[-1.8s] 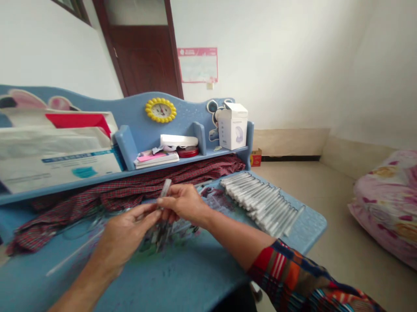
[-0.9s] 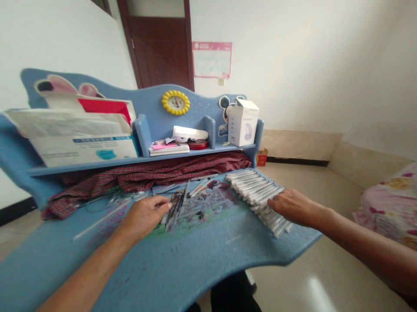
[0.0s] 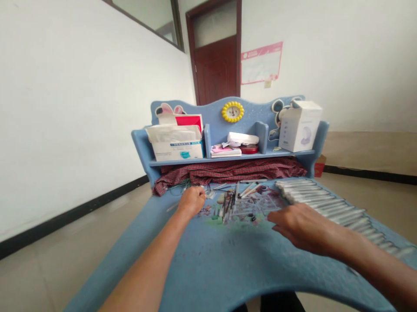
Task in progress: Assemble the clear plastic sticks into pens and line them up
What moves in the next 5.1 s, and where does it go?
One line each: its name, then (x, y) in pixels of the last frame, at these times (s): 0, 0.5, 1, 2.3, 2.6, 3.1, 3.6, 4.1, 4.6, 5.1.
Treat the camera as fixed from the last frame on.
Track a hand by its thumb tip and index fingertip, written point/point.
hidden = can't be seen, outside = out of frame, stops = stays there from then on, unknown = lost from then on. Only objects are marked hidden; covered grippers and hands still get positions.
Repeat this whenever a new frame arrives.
clear plastic pen barrel: hidden hidden hidden (251, 182) (250, 181) (245, 182) (245, 180) (234, 178) (220, 189) (220, 189)
thin dark ink refill: hidden hidden hidden hidden hidden hidden hidden (205, 178) (190, 177) (194, 180)
left hand: (204, 196)/(206, 198) (220, 206)/(219, 210) (221, 211)/(219, 214) (216, 208)/(217, 210) (217, 207)/(216, 208) (223, 211)/(223, 213) (221, 213)/(222, 216) (211, 186)/(209, 188) (199, 179)/(197, 180) (198, 177)/(196, 179)
right hand: (277, 226)/(277, 228) (240, 197)/(240, 199) (245, 195)/(243, 194) (247, 194)/(244, 192) (245, 187)/(244, 188) (245, 186)/(243, 184) (246, 184)/(245, 182) (247, 179)/(250, 178) (234, 193)/(238, 190) (233, 193)/(238, 192)

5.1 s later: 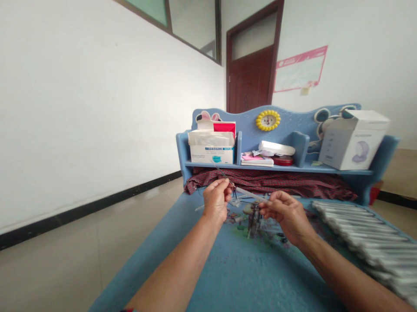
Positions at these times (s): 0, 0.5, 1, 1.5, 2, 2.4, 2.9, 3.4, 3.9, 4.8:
clear plastic pen barrel: (253, 196) (251, 203) (250, 209) (252, 208) (255, 200) (258, 198) (268, 191) (272, 189) (268, 195) (259, 208)
thin dark ink refill: (227, 182) (231, 175) (241, 172) (241, 176) hidden hidden hidden hidden hidden hidden
small pen tip: hidden hidden hidden hidden hidden hidden hidden hidden (258, 208) (244, 197)
left hand: (231, 180)/(229, 181) (235, 180)/(234, 182) (244, 184)/(245, 187) (248, 185)/(248, 188) (257, 195)/(257, 196) (245, 197)/(244, 200) (248, 213)/(246, 217) (286, 242)/(287, 247) (260, 209)/(257, 211) (245, 195)/(243, 196)
right hand: (267, 203)/(272, 202) (259, 211)/(263, 209) (249, 218)/(252, 218) (251, 215)/(255, 216) (253, 211)/(256, 211) (258, 209)/(261, 208) (271, 201)/(272, 202) (276, 199)/(276, 199) (272, 206)/(273, 208) (267, 220)/(267, 221)

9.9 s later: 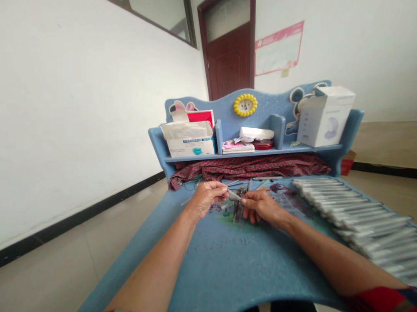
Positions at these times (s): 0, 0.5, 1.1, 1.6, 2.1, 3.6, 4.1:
clear plastic pen barrel: (240, 198) (240, 199) (247, 199) (247, 189) (251, 180) (254, 187) (256, 186)
small pen tip: (227, 190) (228, 190) (234, 185) (235, 179) (243, 168) hidden hidden
clear pen cap: hidden hidden hidden hidden (240, 206) (240, 197) (241, 193)
left hand: (229, 189)/(228, 190) (228, 189)/(228, 189) (227, 185)/(229, 191) (226, 208)/(225, 210) (245, 209)/(242, 206) (242, 200)/(238, 199) (240, 196)/(238, 198)
right hand: (240, 202)/(244, 208) (241, 200)/(243, 207) (244, 197)/(246, 206) (245, 190)/(252, 201) (250, 181)/(256, 192) (256, 186)/(259, 185) (255, 186)/(257, 187)

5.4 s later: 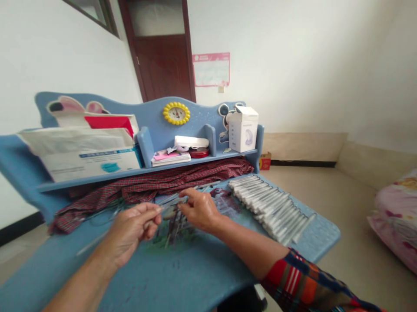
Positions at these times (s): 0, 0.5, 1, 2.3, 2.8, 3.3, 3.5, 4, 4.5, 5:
clear plastic pen barrel: (175, 203) (191, 216) (260, 185) hidden hidden hidden hidden hidden hidden hidden
clear pen cap: (162, 209) (182, 220) hidden hidden hidden hidden hidden hidden hidden hidden
clear plastic pen barrel: hidden hidden hidden (195, 204) (197, 203) (199, 202) (195, 193) (186, 196) (197, 192) (197, 192)
left hand: (163, 210)/(161, 212) (184, 218)/(181, 225) (188, 229)/(183, 233) (164, 228)/(162, 230) (164, 230)/(163, 233) (167, 244)/(164, 248) (161, 247)/(161, 252) (148, 229)/(149, 235) (139, 230)/(139, 234) (140, 233)/(141, 236)

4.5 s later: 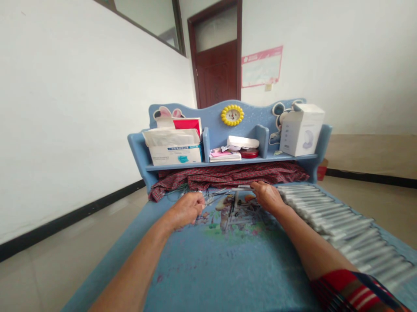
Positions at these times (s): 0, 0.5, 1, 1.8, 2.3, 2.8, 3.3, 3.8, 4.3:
clear plastic pen barrel: (246, 186) (246, 186) (227, 203) (239, 182) (232, 191) (223, 202) stops
left hand: (203, 208)/(203, 211) (203, 210)/(204, 213) (213, 209)/(213, 211) (239, 224)/(245, 225) (217, 201)/(216, 195) (207, 196)/(204, 190) stops
right hand: (254, 191)/(252, 190) (254, 191)/(252, 192) (244, 197)/(241, 198) (246, 193)/(243, 189) (241, 201)/(239, 198) (233, 211)/(232, 209) (233, 212)/(232, 210) stops

